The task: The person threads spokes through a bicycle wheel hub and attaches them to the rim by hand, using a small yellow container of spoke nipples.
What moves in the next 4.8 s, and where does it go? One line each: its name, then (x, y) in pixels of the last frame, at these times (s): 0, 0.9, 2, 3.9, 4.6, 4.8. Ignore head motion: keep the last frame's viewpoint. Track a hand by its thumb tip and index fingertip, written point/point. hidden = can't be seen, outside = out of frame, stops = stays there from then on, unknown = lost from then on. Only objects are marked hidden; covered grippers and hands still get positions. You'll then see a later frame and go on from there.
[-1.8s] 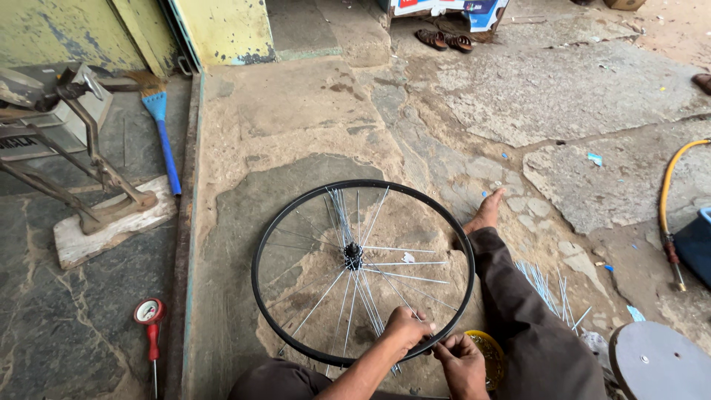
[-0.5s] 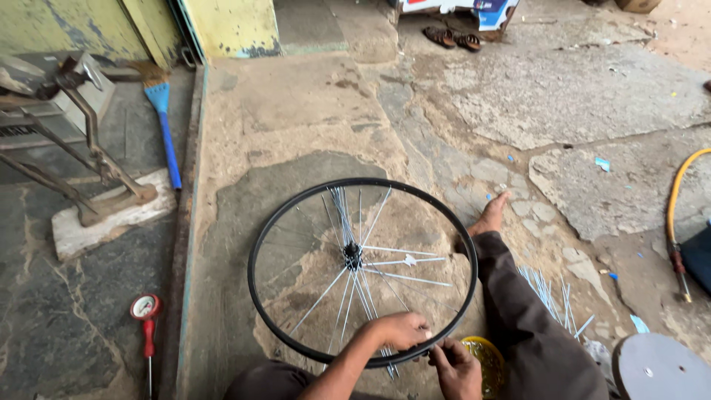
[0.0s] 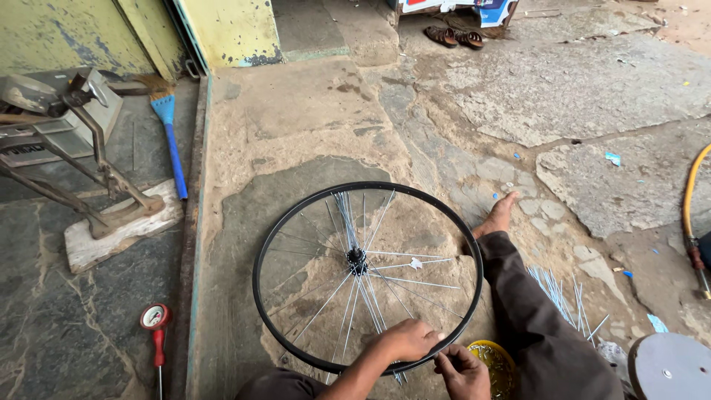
black bicycle wheel with hub and spokes: (362, 268) (364, 266) (348, 278) (358, 281) (353, 271) (356, 266)
left hand: (439, 336)/(429, 343) (440, 341)/(436, 350) (420, 374)/(415, 361) (386, 303)/(391, 305) (412, 324)/(417, 323) (430, 335)/(435, 337)
right hand: (436, 353)/(437, 351) (439, 352)/(439, 352) (453, 347)/(441, 328) (446, 395)/(433, 398) (487, 370)/(488, 366) (481, 360)/(485, 360)

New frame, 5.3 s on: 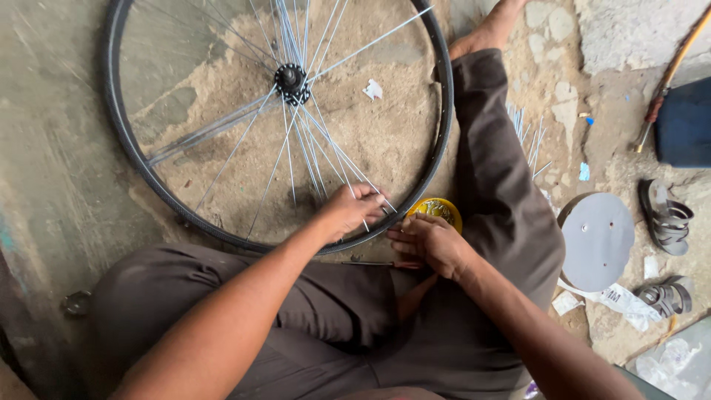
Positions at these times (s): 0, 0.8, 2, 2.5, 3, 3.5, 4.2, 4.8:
black bicycle wheel with hub and spokes: (288, 87) (302, 116) (305, 106) (302, 105) (305, 103) (299, 104) (296, 94) (308, 97)
left hand: (381, 198)/(386, 199) (397, 196)/(394, 192) (404, 198)/(397, 189) (405, 200)/(397, 189) (402, 201)/(394, 189) (397, 202)/(390, 192) (400, 185)/(394, 178) (393, 193)/(380, 184)
right hand: (406, 227)/(396, 229) (421, 228)/(418, 229) (413, 207)/(418, 208) (409, 206)/(413, 203) (406, 209)/(407, 207) (401, 209)/(401, 208) (407, 203)/(407, 202) (421, 222)/(423, 220)

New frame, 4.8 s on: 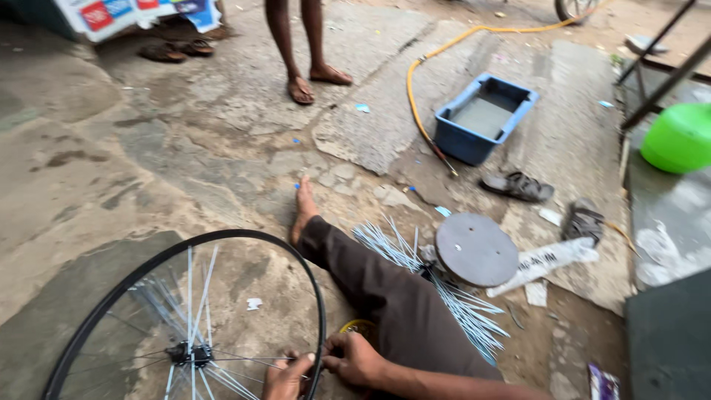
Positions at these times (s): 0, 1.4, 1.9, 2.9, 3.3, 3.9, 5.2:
black bicycle wheel with hub and spokes: (189, 354) (196, 342) (193, 345) (196, 343) (189, 349) (190, 352) (193, 340)
left hand: (311, 354)/(299, 355) (307, 359)/(310, 362) (305, 357)/(301, 355) (307, 354)/(297, 350) (308, 353)/(296, 348) (311, 343)/(299, 338) (313, 351)/(301, 343)

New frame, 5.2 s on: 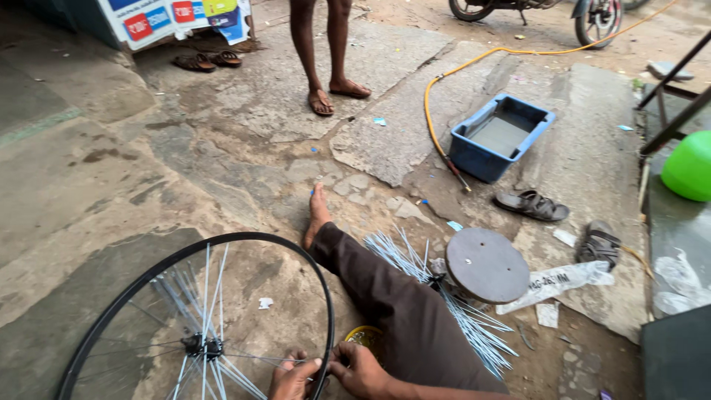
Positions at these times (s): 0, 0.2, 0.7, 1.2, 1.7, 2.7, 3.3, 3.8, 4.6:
left hand: (316, 362)/(305, 354) (310, 363)/(299, 355) (310, 366)/(299, 359) (307, 368)/(296, 360) (308, 365)/(296, 359) (314, 357)/(299, 356) (305, 360)/(294, 364) (298, 374)/(295, 377) (307, 373)/(302, 381)
right hand: (327, 368)/(332, 364) (323, 369)/(329, 365) (327, 371)/(329, 366) (325, 373)/(328, 369) (324, 368)/(327, 363) (325, 367)/(323, 364) (327, 364)/(328, 363) (346, 356)/(345, 349) (358, 368)/(358, 367)

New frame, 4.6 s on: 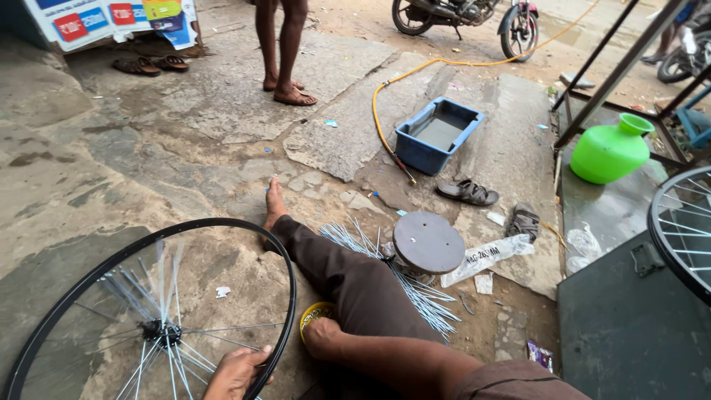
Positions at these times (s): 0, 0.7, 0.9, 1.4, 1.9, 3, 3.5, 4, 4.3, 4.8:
left hand: (268, 345)/(263, 354) (262, 338)/(255, 337) (267, 339)/(259, 338) (268, 339)/(260, 338) (269, 332)/(259, 332) (266, 339)/(266, 344) (252, 339)/(254, 347) (258, 337)/(259, 346) (258, 338)/(257, 348) (265, 336)/(271, 348)
right hand: (318, 340)/(318, 340) (292, 345)/(290, 343) (285, 341)/(288, 341) (294, 332)/(299, 331) (286, 331)/(289, 333) (279, 343)/(289, 336) (271, 343)/(275, 344) stops

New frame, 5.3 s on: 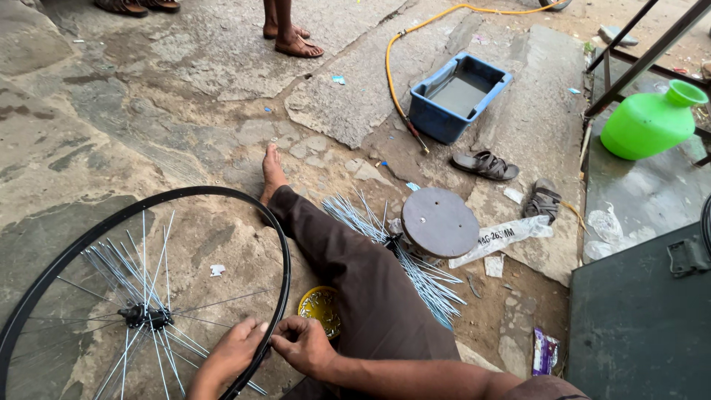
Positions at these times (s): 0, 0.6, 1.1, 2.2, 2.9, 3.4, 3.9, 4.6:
black bicycle wheel with hub and spokes: (144, 313) (151, 316) (149, 313) (132, 363) (141, 338) (139, 334) (145, 327) (135, 326)
left hand: (266, 324)/(268, 338) (267, 325)/(269, 340) (267, 321)/(273, 334) (254, 391)/(248, 384) outside/(167, 387) (209, 339)/(194, 311) (182, 332)/(190, 333) (182, 321)/(190, 323)
right hand: (271, 341)/(274, 340) (274, 339)/(277, 338) (276, 331)/(276, 327) (278, 347)/(274, 335) outside (173, 282)/(158, 273) (182, 308)/(182, 311) (215, 247)/(212, 252)

